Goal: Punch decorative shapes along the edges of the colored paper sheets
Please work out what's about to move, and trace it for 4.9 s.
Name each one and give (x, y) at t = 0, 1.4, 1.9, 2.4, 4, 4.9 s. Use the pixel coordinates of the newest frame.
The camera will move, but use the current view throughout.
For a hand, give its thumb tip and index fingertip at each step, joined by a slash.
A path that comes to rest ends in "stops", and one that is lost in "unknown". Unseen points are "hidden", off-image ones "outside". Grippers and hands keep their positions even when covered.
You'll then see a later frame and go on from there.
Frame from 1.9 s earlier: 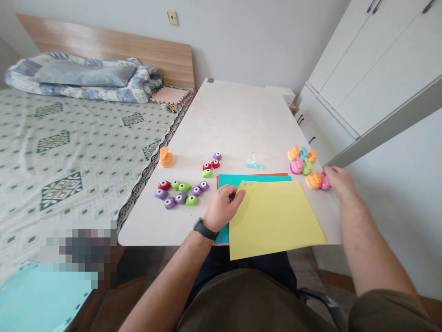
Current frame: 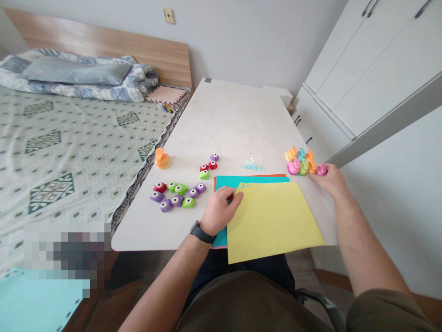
large orange craft punch: (162, 159) (162, 159) (162, 159) (162, 159) (185, 142) (258, 175)
yellow paper sheet: (271, 220) (271, 221) (271, 221) (270, 219) (253, 226) (265, 217)

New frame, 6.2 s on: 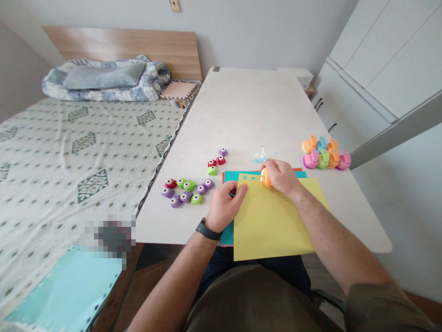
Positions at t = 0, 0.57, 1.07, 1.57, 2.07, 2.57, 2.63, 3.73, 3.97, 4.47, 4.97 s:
large orange craft punch: (266, 177) (266, 178) (266, 179) (268, 172) (276, 162) (274, 160) (274, 161) (275, 157) (276, 158) (275, 157) (272, 152)
right hand: (267, 161)/(261, 173) (267, 158)/(262, 174) (266, 158)/(263, 173) (270, 159)/(265, 168) (285, 147)/(277, 154) (283, 145)/(277, 153) (283, 145)/(277, 155) (280, 144)/(277, 153) (279, 145)/(277, 153) (281, 144)/(280, 152) (266, 162)/(277, 147)

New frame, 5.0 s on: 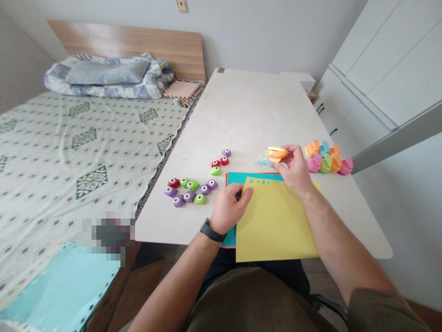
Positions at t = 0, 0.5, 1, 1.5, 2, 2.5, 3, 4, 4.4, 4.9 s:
large orange craft punch: (278, 155) (276, 153) (286, 148) (281, 158) (269, 171) (270, 173) (273, 171) (281, 161) (288, 158) (347, 177)
yellow paper sheet: (278, 219) (278, 219) (279, 219) (278, 220) (278, 220) (279, 220) (279, 220) (279, 221) (281, 222) (289, 223)
left hand: (251, 189)/(241, 201) (251, 189)/(242, 201) (252, 190)/(243, 202) (265, 211)/(265, 215) (266, 212)/(264, 216) (265, 211)/(263, 216) (265, 211)/(263, 215) (264, 209)/(261, 215) (260, 200)/(251, 209) (255, 195)/(248, 204)
right hand: (271, 164)/(282, 150) (276, 165)/(276, 156) (277, 163)/(289, 149) (288, 152)/(284, 155) (270, 166)/(270, 168) (270, 167)/(270, 170) (273, 164)/(272, 168) (289, 151)/(285, 158) (289, 150)/(294, 150) (347, 163)/(345, 166)

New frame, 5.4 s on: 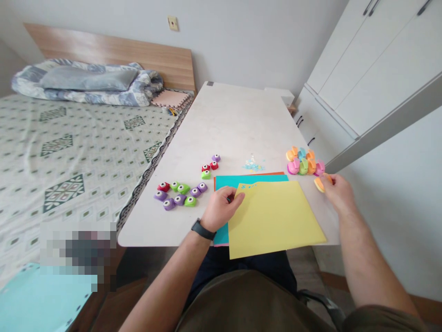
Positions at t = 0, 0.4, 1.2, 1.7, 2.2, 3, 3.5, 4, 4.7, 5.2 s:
small green craft punch: (206, 175) (206, 175) (206, 175) (206, 175) (204, 176) (251, 160) (262, 174) (262, 175) (260, 180) (261, 180)

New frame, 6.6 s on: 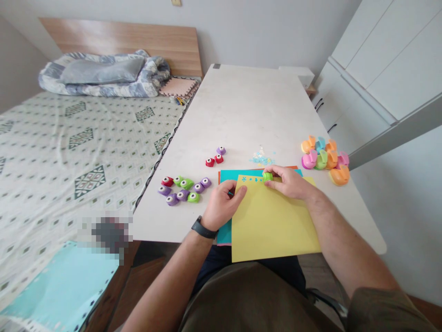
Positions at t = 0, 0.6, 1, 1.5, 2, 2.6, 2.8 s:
small green craft punch: (267, 177) (276, 163) (276, 163) (284, 158) (280, 159) stops
left hand: (246, 188)/(240, 197) (245, 188)/(241, 196) (248, 188)/(245, 185) stops
right hand: (265, 184)/(263, 176) (274, 167)/(273, 163) (279, 160)/(275, 163) (291, 150)/(278, 159) (285, 152)/(278, 159) stops

